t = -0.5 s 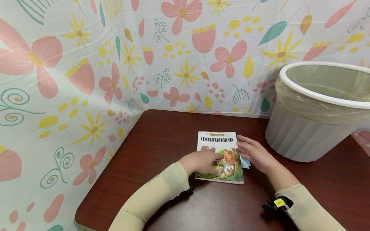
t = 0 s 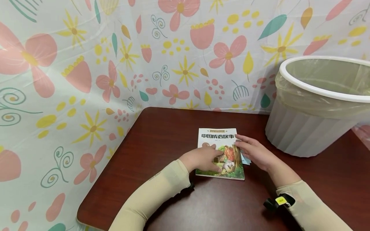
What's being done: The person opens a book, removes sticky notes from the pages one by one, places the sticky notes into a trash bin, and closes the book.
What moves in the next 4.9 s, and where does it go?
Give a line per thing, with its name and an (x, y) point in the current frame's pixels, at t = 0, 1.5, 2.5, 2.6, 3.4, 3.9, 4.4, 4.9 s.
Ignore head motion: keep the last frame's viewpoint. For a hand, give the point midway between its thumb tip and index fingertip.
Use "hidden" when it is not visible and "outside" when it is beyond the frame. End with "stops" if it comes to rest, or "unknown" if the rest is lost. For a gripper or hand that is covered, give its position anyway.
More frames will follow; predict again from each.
illustrated paperback book: (220, 153) (220, 152) (216, 152) (215, 152) (204, 149) (202, 150) stops
left hand: (230, 162) (231, 154) (218, 124) (214, 122) (188, 111) (178, 113) (177, 118) (179, 121)
right hand: (241, 138) (245, 133) (219, 129) (216, 130) (197, 146) (196, 156) (195, 160) (193, 162)

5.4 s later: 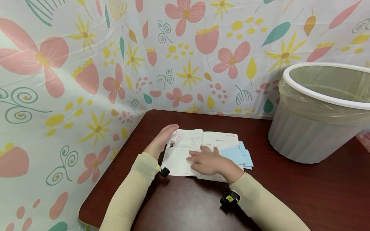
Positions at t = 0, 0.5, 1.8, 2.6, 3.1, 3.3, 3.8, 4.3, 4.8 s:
left hand: (184, 126) (195, 128) (219, 137) (230, 143) stops
right hand: (195, 162) (198, 159) (238, 145) (240, 148) (241, 149) (241, 149) (242, 149) (240, 151) (240, 154)

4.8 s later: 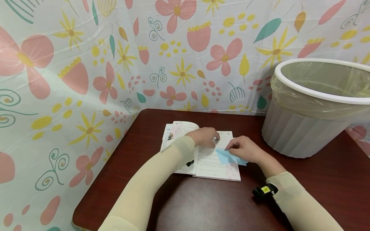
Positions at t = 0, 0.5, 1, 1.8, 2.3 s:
light blue sticky note: (227, 156) (227, 159) (227, 161) (224, 163) (227, 160)
right hand: (234, 151) (234, 153) (233, 158) (232, 160) (230, 152)

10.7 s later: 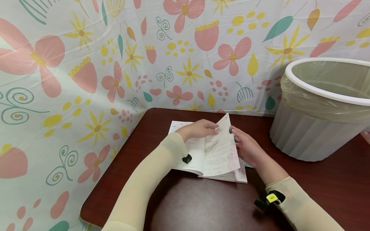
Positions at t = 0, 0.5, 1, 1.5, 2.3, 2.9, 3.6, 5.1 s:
left hand: (225, 130) (213, 139) (201, 146) (190, 148) (179, 144) (190, 143) (216, 134) (234, 143)
right hand: (236, 127) (224, 131) (206, 148) (200, 161) (198, 170) (199, 172) (205, 173) (246, 139)

